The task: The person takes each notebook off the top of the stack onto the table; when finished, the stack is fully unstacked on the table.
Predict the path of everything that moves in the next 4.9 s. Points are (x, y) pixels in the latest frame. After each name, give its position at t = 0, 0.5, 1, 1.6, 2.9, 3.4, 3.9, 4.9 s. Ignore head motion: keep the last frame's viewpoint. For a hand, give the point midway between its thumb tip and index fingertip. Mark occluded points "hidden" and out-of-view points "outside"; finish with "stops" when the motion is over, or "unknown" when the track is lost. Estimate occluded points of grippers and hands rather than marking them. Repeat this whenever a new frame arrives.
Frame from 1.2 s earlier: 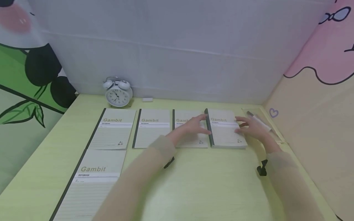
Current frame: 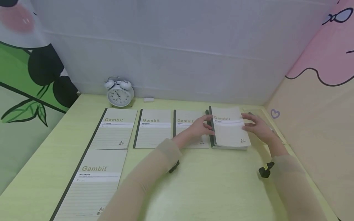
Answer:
beige Gambit notebook with black spine: (229, 126) (227, 120) (222, 113) (215, 107) (169, 138) (156, 161) (148, 179) (148, 182)
left hand: (209, 123) (207, 118) (202, 112) (192, 106) (148, 130) (137, 149) (130, 165) (134, 158)
right hand: (236, 120) (236, 115) (233, 109) (226, 106) (183, 131) (170, 152) (161, 168) (169, 163)

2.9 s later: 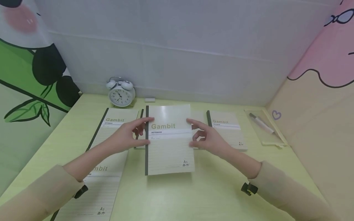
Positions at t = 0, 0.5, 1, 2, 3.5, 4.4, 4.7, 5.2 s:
beige Gambit notebook with black spine: (169, 139) (156, 161) (148, 178) stops
left hand: (148, 131) (138, 149) (131, 165) (135, 158) (201, 124) (208, 129) stops
right hand: (183, 132) (169, 153) (161, 168) (169, 163) (234, 118) (236, 126) (234, 129) (234, 130)

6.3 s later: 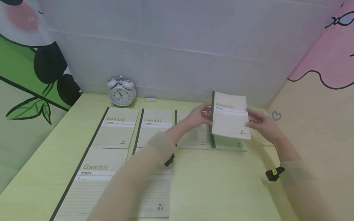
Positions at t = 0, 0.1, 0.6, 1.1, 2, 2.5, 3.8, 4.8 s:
beige Gambit notebook with black spine: (230, 115) (229, 114) (224, 112) (216, 128) (199, 171) (197, 180) stops
left hand: (207, 113) (206, 111) (202, 107) (195, 123) (179, 164) (178, 172) (203, 132) (209, 129)
right hand: (240, 116) (239, 115) (236, 111) (226, 123) (207, 161) (205, 169) (227, 132) (234, 128)

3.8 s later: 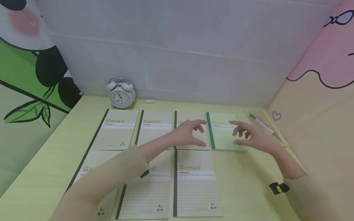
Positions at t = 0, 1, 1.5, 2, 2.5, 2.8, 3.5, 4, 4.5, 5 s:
green Gambit notebook: (226, 131) (226, 131) (226, 131) (226, 131) (227, 129) (227, 128) (233, 127) (235, 140) (239, 159) (238, 174)
left hand: (201, 133) (208, 130) (205, 131) (205, 130) (207, 127) (207, 127) (210, 123) (212, 131) (213, 152) (208, 167)
right hand: (226, 132) (233, 129) (233, 131) (234, 129) (237, 124) (235, 123) (242, 122) (244, 131) (245, 145) (243, 160)

